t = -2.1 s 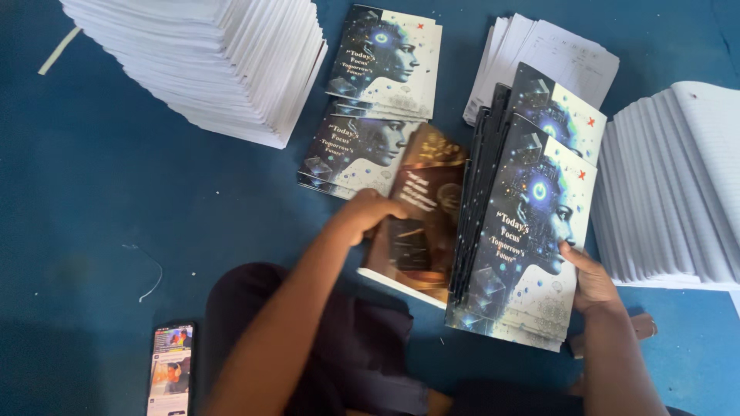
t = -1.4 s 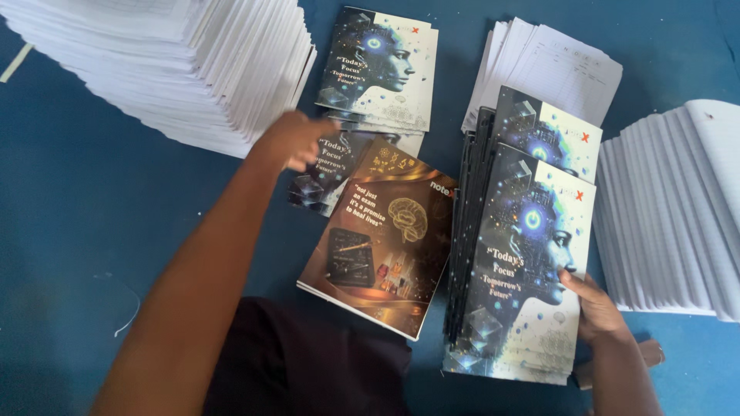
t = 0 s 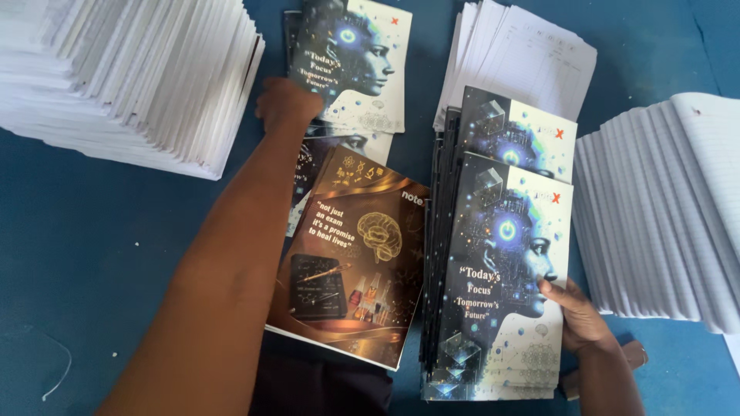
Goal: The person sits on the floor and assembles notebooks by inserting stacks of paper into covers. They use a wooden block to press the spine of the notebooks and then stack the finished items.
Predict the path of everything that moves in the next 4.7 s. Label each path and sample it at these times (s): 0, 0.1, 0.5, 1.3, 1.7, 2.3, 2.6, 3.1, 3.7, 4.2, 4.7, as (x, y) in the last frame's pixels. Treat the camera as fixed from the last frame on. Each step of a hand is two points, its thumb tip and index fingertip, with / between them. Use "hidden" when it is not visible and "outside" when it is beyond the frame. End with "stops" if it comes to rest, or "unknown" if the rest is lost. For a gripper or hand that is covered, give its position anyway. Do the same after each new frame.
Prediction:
brown-cover notebooks: (350, 257) (350, 257) (350, 257) (350, 257) (350, 257) (350, 257) (350, 257) (342, 261) (347, 269) (325, 223) (303, 157)
thick stack of blue face-cover notebooks: (502, 263) (501, 266) (497, 269) (490, 270) (487, 318) (486, 273) (490, 273) (490, 270) (492, 267) stops
thin bunch of blue face-cover notebooks: (350, 64) (351, 64) (350, 67) (347, 41) (481, 144) (495, 287) (501, 275) (494, 266) (496, 263) stops
left hand: (314, 102)/(269, 92) (326, 105)/(273, 85) (325, 114)/(276, 94) (325, 52)/(303, 34) (400, 220)/(377, 177) (444, 342)/(418, 321) (474, 347)/(428, 325) (333, 273)/(319, 249) (331, 277)/(324, 267) (296, 226)/(291, 214) (278, 159)/(271, 150)
right hand: (542, 286)/(526, 276) (541, 287)/(526, 275) (539, 287)/(523, 276) (534, 287)/(523, 274) (532, 291)/(519, 271) (562, 285)/(522, 272) (528, 299)/(515, 274) (526, 300)/(518, 274) (528, 299)/(512, 276) (530, 294)/(515, 275) (530, 293)/(514, 278)

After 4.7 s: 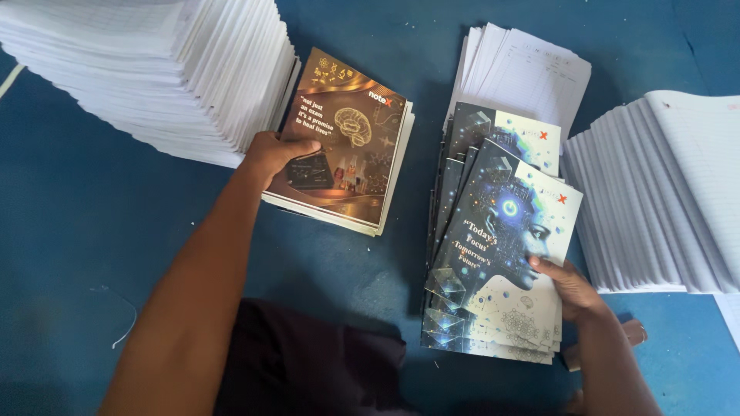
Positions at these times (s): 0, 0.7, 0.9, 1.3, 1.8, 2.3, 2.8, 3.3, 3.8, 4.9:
thick stack of blue face-cover notebooks: (501, 240) (499, 243) (497, 246) (499, 249) (496, 240) (560, 153) (554, 183) (544, 203) (523, 215) (531, 213)
left hand: (316, 148)/(309, 143) (321, 151)/(285, 140) (301, 170)/(285, 174) (348, 219)/(344, 230) (463, 238)/(452, 241) (470, 202)/(441, 149) (467, 256)/(427, 142) (460, 254)/(431, 140) (461, 258)/(437, 150) (434, 274)/(418, 154)
right hand: (533, 261)/(522, 256) (529, 263)/(522, 254) (530, 266)/(523, 254) (532, 271)/(522, 257) (524, 265)/(515, 247) (553, 227)/(561, 190) (579, 244)/(576, 194) (601, 241)/(588, 192) (532, 240)/(590, 85) (420, 273)/(439, 137)

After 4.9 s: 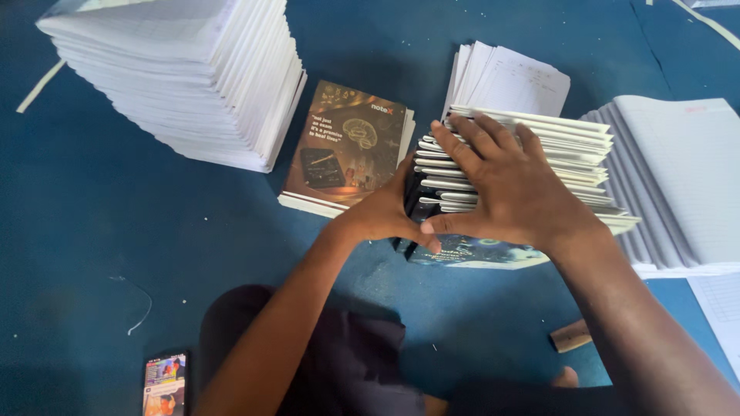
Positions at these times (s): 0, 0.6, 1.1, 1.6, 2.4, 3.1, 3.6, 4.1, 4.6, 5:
thick stack of blue face-cover notebooks: (515, 191) (507, 191) (509, 187) (509, 183) (507, 181) (481, 225) (477, 225) (480, 231) stops
left hand: (433, 249)/(418, 148) (441, 215)/(439, 169) (449, 228)/(411, 142) (461, 216)/(420, 155) (465, 203)/(436, 172) (471, 200)/(443, 209) (471, 202)/(440, 207) (471, 201)/(453, 199) (469, 204)/(442, 206) (457, 227)/(443, 218)
right hand: (423, 238)/(437, 126) (527, 207)/(622, 119) (535, 232)/(530, 195) (527, 234)/(540, 187) (503, 217)/(527, 187) (500, 226)/(520, 212) (452, 174)/(456, 182) (444, 191)/(447, 194) (442, 181)/(447, 191) (443, 182)/(444, 192)

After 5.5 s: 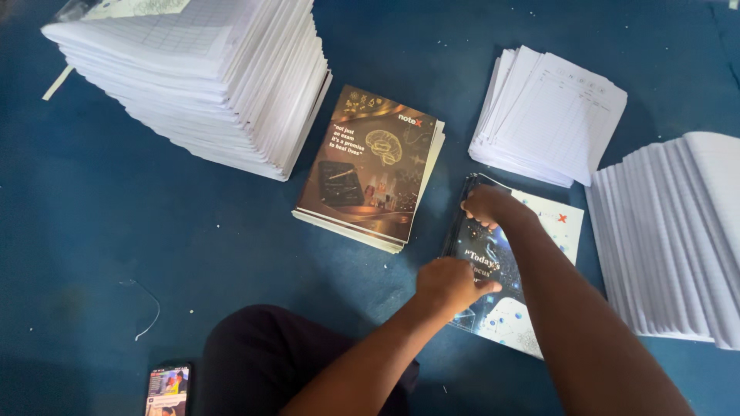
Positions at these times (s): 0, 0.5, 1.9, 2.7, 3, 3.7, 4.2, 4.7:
thick stack of blue face-cover notebooks: (511, 263) (511, 261) (509, 256) (508, 258) (510, 263) (514, 257) (514, 237) (391, 149)
left hand: (501, 286)/(460, 298) (497, 278)/(459, 301) (483, 290)/(454, 312) (463, 292)/(428, 279) (462, 294)/(431, 280) (474, 278)/(440, 274) (476, 264)/(456, 250) (336, 181)/(335, 174)
right hand: (463, 203)/(470, 216) (470, 185)/(475, 195) (453, 215)/(460, 219) (456, 207)/(460, 216) (526, 235)/(535, 223) (540, 285)/(559, 301) (534, 276)/(537, 290) (417, 212)/(422, 198)

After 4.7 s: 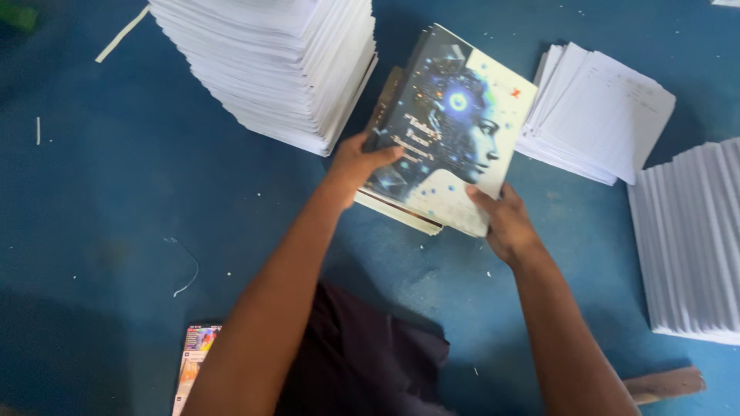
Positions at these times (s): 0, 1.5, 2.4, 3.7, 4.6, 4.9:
thick stack of blue face-cover notebooks: (449, 129) (419, 140) (410, 140) stops
stack of white index sheets: (595, 112) (595, 112) (606, 103) (590, 141) (567, 204) (561, 208)
left hand: (399, 152)/(396, 147) (409, 158)/(394, 121) (535, 124)/(511, 122) (541, 165)/(523, 158) (512, 230)/(491, 221) (506, 233)/(478, 222)
right hand: (472, 190)/(474, 179) (447, 184)/(446, 190) (597, 149)/(623, 148) (576, 187)/(593, 177) (560, 267)/(568, 245) (553, 275)/(562, 246)

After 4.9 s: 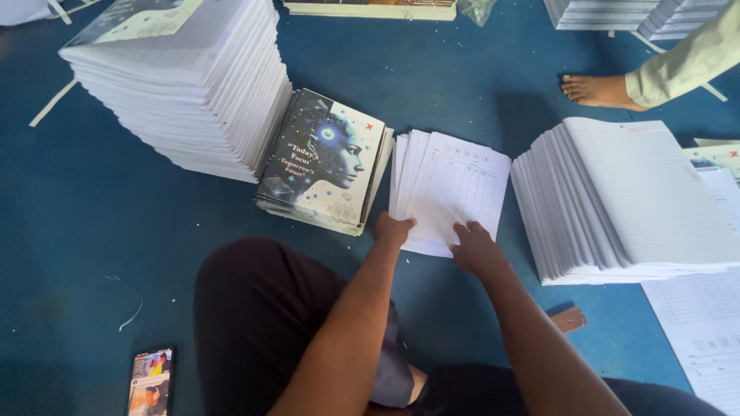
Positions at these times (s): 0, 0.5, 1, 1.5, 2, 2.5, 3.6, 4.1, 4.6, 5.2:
stack of white index sheets: (449, 192) (444, 187) (438, 179) (456, 178) (456, 179) (451, 178) (436, 173) stops
single folded white index sheet: hidden hidden hidden (466, 181) (465, 183) (459, 183) (468, 177) (460, 186) (430, 174) (438, 181)
left hand: (416, 220)/(394, 216) (415, 217)/(401, 211) (413, 213)/(395, 212) (412, 216)/(393, 188) (416, 216)/(397, 190) (415, 209)/(421, 202) (447, 212)/(436, 216) (434, 198)/(433, 200) (365, 181)/(360, 182) (359, 186)/(349, 193)
right hand: (450, 246)/(455, 222) (456, 240)/(458, 221) (460, 238)/(459, 217) (490, 223)/(521, 221) (486, 230)/(502, 216) (482, 233)/(505, 217) (505, 210)/(497, 218) (496, 209)/(490, 225) (502, 230)/(513, 223) (517, 212)/(531, 196)

